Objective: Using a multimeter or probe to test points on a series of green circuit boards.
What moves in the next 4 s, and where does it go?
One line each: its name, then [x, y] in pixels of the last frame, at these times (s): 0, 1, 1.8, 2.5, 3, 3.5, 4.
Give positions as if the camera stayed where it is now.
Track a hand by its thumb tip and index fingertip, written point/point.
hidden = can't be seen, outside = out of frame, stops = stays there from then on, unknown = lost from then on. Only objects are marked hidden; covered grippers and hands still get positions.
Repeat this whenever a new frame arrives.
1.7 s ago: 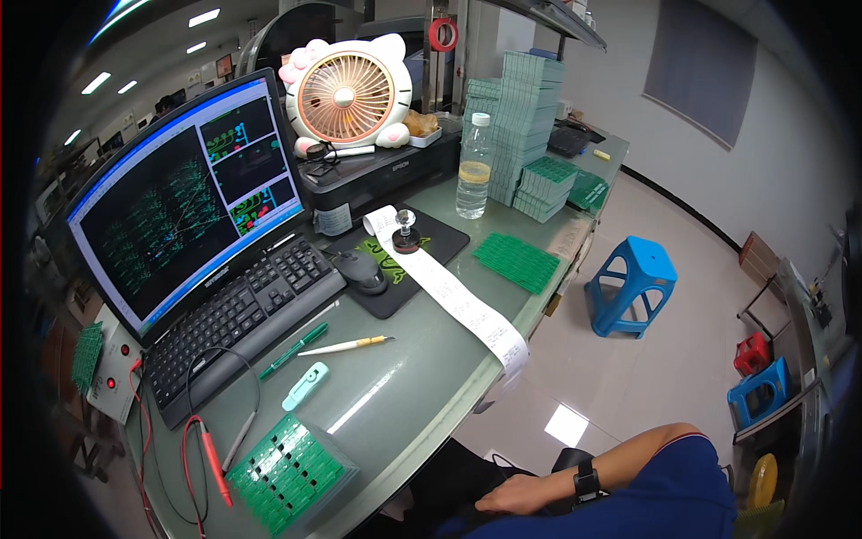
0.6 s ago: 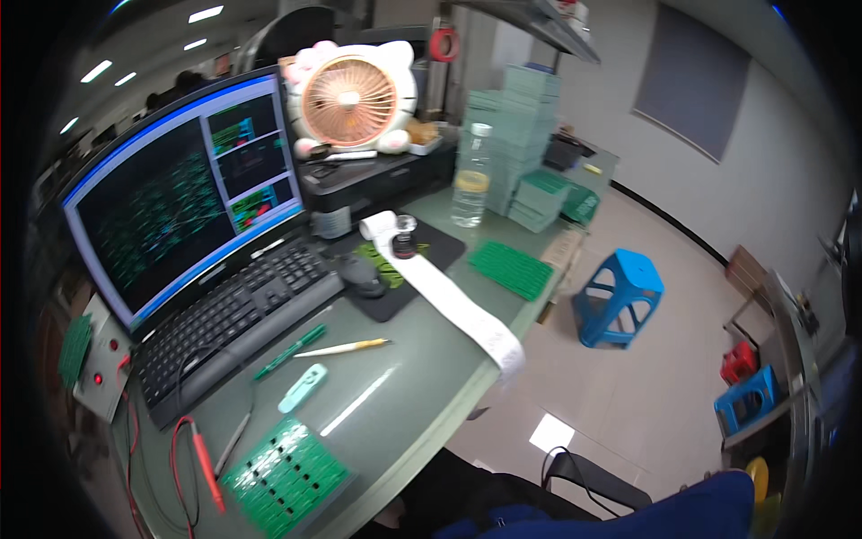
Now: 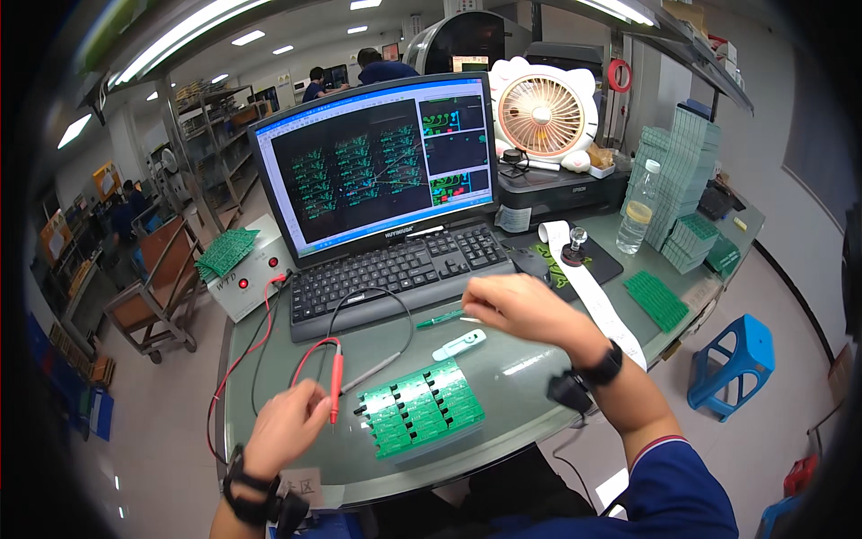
white pen-shaped knife with yellow end: [474, 319] [465, 282] [507, 246] [490, 230] [487, 229] [493, 250] [478, 249]
red test probe: [337, 385] [289, 336] [396, 391] [406, 399] stops
gray test probe: [370, 372] hidden [378, 366] [395, 376] [398, 373] [389, 372] [397, 370]
left hand: [333, 409]/[322, 411] [265, 287]/[275, 311] [426, 402]/[430, 404] [447, 406]/[448, 411] [450, 403]/[455, 410] [439, 410]/[439, 415] [427, 401]/[427, 407]
right hand: [481, 316]/[484, 311] [454, 271]/[463, 272] [485, 217]/[481, 221] [484, 221]/[484, 221] [482, 223]/[482, 220] [498, 244]/[498, 234] [487, 242]/[489, 230]

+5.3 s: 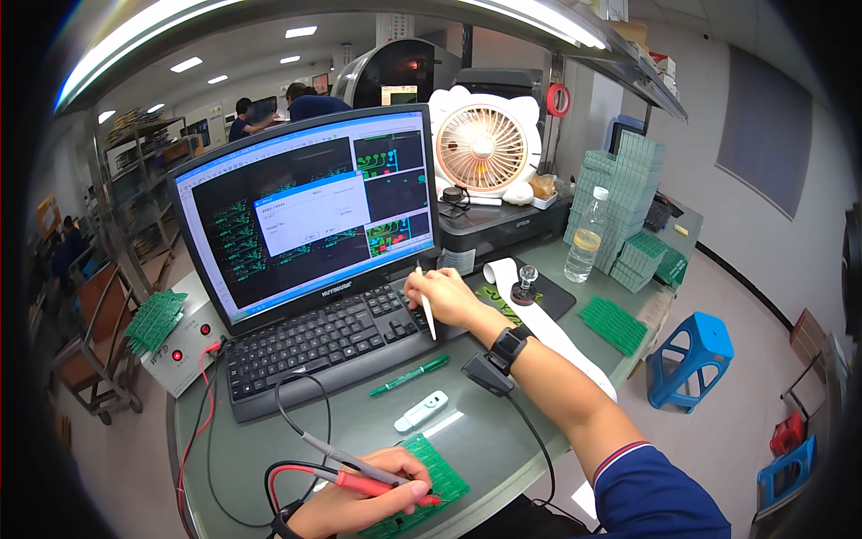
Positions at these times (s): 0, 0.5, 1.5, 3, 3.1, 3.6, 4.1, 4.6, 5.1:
white pen-shaped knife with yellow end: [426, 303] [440, 286] [414, 292] [397, 297] [397, 297] [402, 304] [408, 304] [393, 303] [394, 308]
gray test probe: [364, 468] [366, 465] [357, 467] hidden hidden [346, 473] [352, 470] [340, 469] [349, 471]
left hand: [424, 487]/[425, 488] [426, 485]/[427, 488] [422, 494]/[422, 495] [401, 493]/[399, 490] [400, 492]/[398, 488] [413, 491]/[414, 492] [416, 493]/[417, 492] [403, 492]/[404, 490] [407, 490]/[408, 489]
right hand: [415, 295]/[416, 295] [429, 276]/[432, 278] [407, 283]/[413, 272] [400, 289]/[403, 280] [400, 289]/[402, 279] [400, 290]/[400, 281] [403, 293]/[403, 285] [394, 293]/[393, 289] [394, 293]/[394, 287]

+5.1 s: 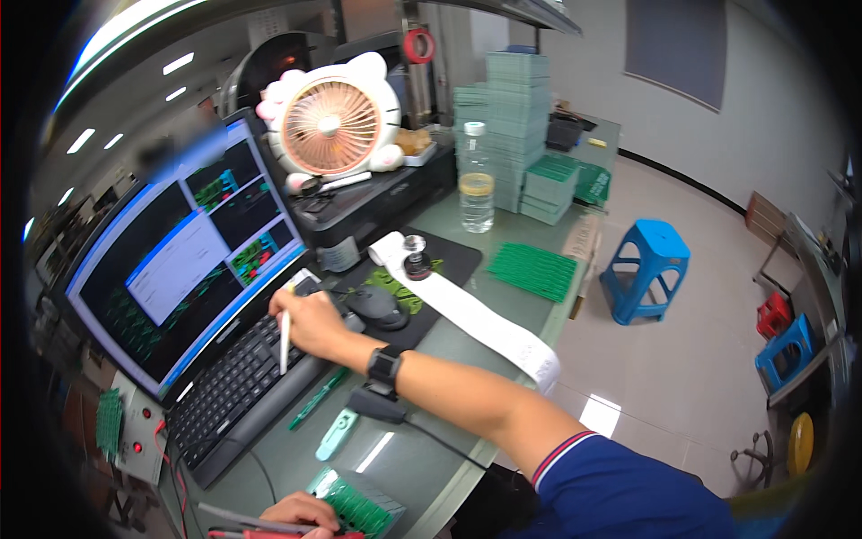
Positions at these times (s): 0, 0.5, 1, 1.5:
white pen-shaped knife with yellow end: [285, 330] [325, 298] [316, 289] [319, 291]
gray test probe: [269, 524] [285, 519] stops
left hand: [330, 530]/[332, 528] [344, 529]/[349, 526] stops
right hand: [280, 315]/[278, 309] [309, 291]/[311, 297] [312, 284]/[309, 286] [312, 289]/[313, 288]

